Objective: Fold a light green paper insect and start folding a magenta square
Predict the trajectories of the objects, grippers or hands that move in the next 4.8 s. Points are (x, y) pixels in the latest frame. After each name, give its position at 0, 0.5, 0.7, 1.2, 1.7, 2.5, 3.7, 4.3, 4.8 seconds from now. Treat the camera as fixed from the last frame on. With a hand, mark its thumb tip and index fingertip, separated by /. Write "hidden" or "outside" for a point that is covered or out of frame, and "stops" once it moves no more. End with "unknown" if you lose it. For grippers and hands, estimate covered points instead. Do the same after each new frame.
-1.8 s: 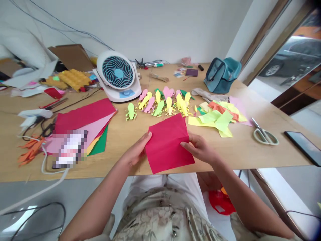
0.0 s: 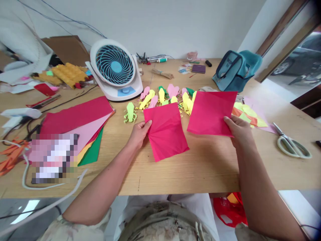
smooth magenta paper square: (212, 114) (229, 108) (246, 103) (279, 95) (296, 90) (183, 149) (180, 153) (177, 159) (178, 155)
creased magenta paper square: (166, 131) (160, 130) (161, 135) (218, 125) (225, 122) stops
left hand: (155, 121)/(154, 125) (148, 117)/(148, 122) (152, 120)/(150, 127) (204, 109)/(200, 117) (216, 107)/(214, 104) (168, 137)/(173, 127) (165, 163)/(182, 155) (168, 168)/(183, 160) (171, 169)/(185, 164)
right hand: (222, 118)/(220, 117) (242, 115)/(242, 112) (252, 113)/(256, 114) (279, 112)/(281, 110) (293, 112)/(295, 109) (190, 137)/(185, 134) (203, 173)/(190, 154) (198, 172)/(188, 170) (207, 174)/(198, 172)

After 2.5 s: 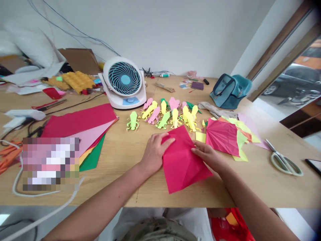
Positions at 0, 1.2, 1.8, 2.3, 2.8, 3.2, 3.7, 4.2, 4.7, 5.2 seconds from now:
smooth magenta paper square: (183, 159) (180, 163) (177, 169) (178, 165) (179, 162) (174, 160) (174, 164) (173, 157) (171, 158) (167, 158)
left hand: (169, 147)/(175, 137) (165, 173)/(182, 165) (168, 178)/(183, 171) (171, 179)/(185, 175) (173, 180)/(185, 175) (169, 179)/(179, 174) (167, 174)/(171, 176) (168, 172)/(163, 175) (165, 167)/(155, 171) (176, 175)/(170, 179)
right hand: (190, 148)/(185, 145) (203, 185)/(191, 165) (198, 184)/(188, 181) (206, 187)/(198, 184) (204, 191)/(201, 181) (188, 182)/(184, 180) (193, 183)/(190, 184) (194, 179)/(191, 181) (193, 176)/(195, 180) (197, 178)/(193, 179)

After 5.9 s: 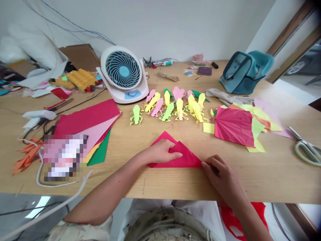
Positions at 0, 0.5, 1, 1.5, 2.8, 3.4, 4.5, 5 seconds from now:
left hand: (183, 155)/(168, 155) (181, 148)/(172, 152) (178, 149)/(174, 150) (178, 147)/(171, 149) (178, 146)/(173, 145) (178, 147)/(172, 147) (178, 146)/(173, 146) (178, 145)/(176, 140)
right hand: (203, 163)/(204, 170) (201, 161)/(203, 167) (200, 161)/(203, 167) (203, 162)/(203, 165) (207, 179)/(203, 164) (208, 166)/(207, 169) (203, 162)/(207, 169) (203, 161)/(209, 170)

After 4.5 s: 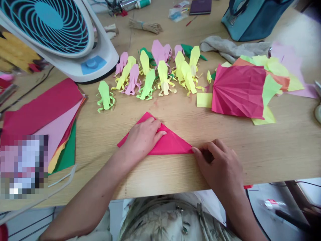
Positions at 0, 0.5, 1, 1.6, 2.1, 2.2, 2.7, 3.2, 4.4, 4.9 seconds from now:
left hand: (163, 132)/(158, 132) (163, 130)/(160, 125) (174, 151)/(179, 138) (176, 164)/(185, 144) (175, 163)/(185, 144) (175, 163)/(184, 144) (174, 163)/(186, 144) (174, 164)/(185, 144) (178, 166)/(184, 143) (178, 165)/(184, 144)
right hand: (194, 148)/(200, 154) (194, 147)/(202, 155) (194, 148)/(201, 154) (205, 167)/(199, 158) (201, 169)/(195, 153) stops

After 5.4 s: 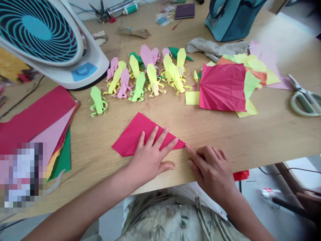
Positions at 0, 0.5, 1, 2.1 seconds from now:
left hand: (174, 165)/(177, 139) (175, 173)/(184, 144) (178, 174)/(184, 145) (177, 173)/(180, 145)
right hand: (191, 160)/(186, 147) (192, 160)/(186, 148) (194, 161)/(189, 148) (182, 153)/(166, 142)

